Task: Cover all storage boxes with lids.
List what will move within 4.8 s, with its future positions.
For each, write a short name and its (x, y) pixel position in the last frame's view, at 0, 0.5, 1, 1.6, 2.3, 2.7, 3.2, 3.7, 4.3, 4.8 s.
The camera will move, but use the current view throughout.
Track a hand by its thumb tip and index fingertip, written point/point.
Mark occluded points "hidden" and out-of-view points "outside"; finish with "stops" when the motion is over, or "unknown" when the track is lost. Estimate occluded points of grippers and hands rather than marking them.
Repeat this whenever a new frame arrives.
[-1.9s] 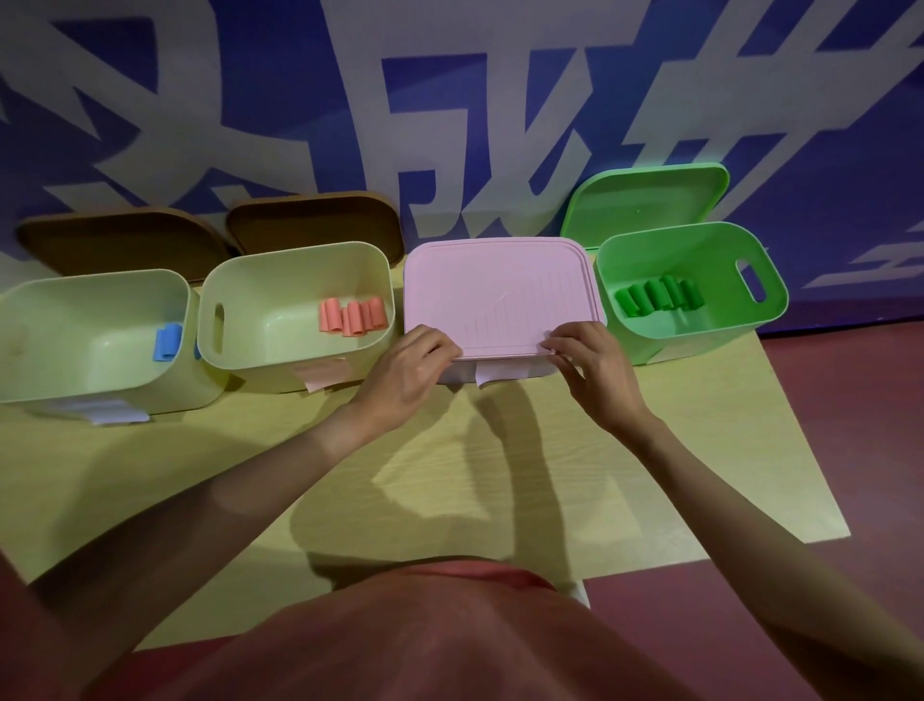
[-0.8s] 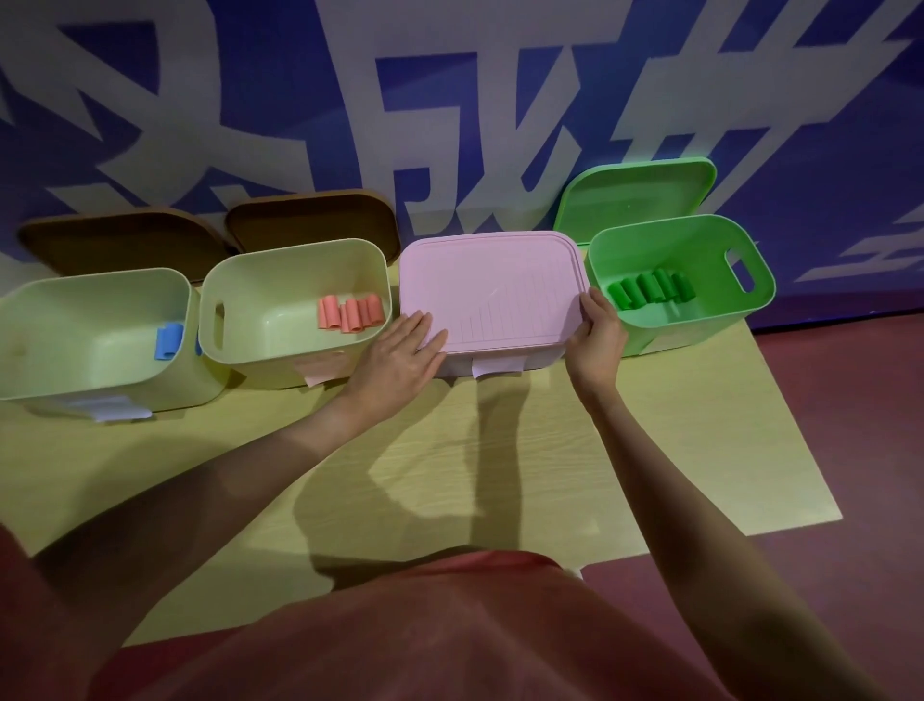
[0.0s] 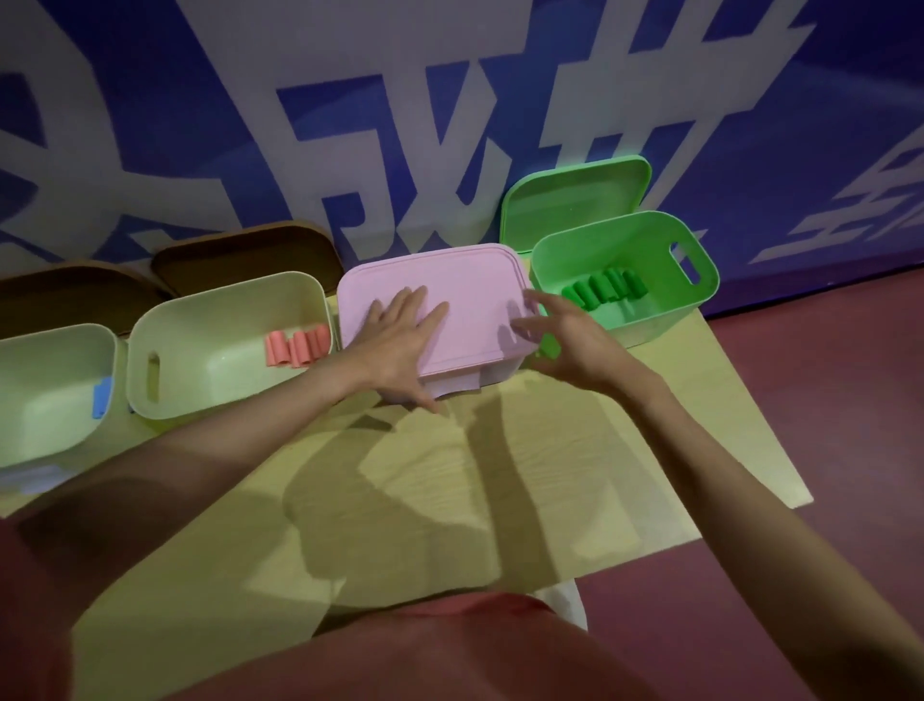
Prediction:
pink lid: (436, 309) (435, 274) stops
green lid: (573, 199) (573, 199) (583, 194) (610, 192) (625, 257) (621, 262) (620, 268) (622, 271) (613, 241) (612, 240)
left hand: (443, 402)/(442, 299) (417, 347)/(420, 270) (525, 189)/(504, 191) (561, 195)/(557, 194) (571, 324)/(589, 303) (562, 332)/(584, 310) (574, 340)/(581, 311) (571, 343)/(580, 320) (551, 324)/(562, 305) (463, 260)/(450, 222)
right hand: (535, 362)/(516, 327) (529, 313)/(529, 311) (640, 174)/(665, 156) (679, 141)/(670, 169) (712, 268)/(713, 246) (697, 246)/(698, 253) (713, 258)/(700, 264) (717, 273)/(711, 271) (708, 243)/(698, 232) (603, 226)/(630, 200)

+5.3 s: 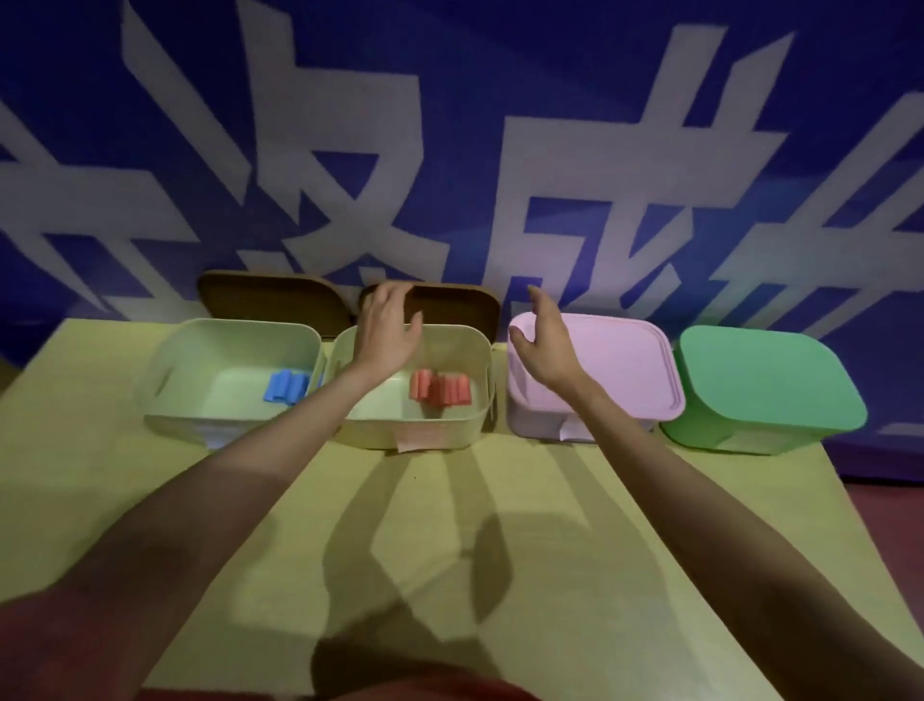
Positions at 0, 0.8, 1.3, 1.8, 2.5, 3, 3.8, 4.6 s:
brown lid: (433, 308) (426, 311) (415, 297) (410, 353) (406, 372) (405, 377) (416, 354) (412, 348)
brown lid: (276, 299) (276, 299) (276, 299) (276, 299) (276, 299) (276, 299) (276, 299) (299, 301)
left hand: (416, 313)/(407, 285) (387, 299)/(388, 284) (358, 279)/(366, 269) (345, 388)/(355, 368) (343, 419)/(355, 399) (349, 430)/(357, 410) (343, 401)/(344, 375) (210, 278)/(193, 261)
right hand: (511, 325)/(530, 287) (480, 307)/(479, 311) (489, 287)/(487, 283) (480, 388)/(479, 373) (466, 425)/(471, 397) (460, 428)/(455, 395) (456, 404)/(463, 375) (324, 297)/(335, 268)

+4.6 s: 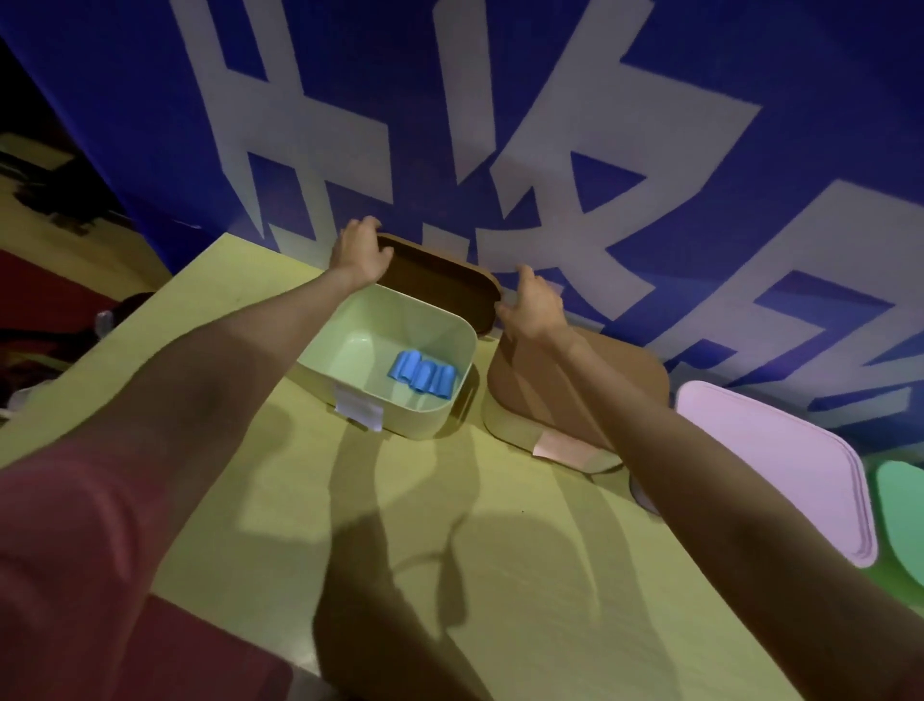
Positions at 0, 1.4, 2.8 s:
brown lid: (432, 280) (380, 339) (393, 330)
left hand: (389, 245)/(376, 222) (294, 347)/(300, 331) (273, 361)/(315, 333)
right hand: (500, 301)/(517, 273) (435, 401)/(435, 381) (419, 394)/(416, 363)

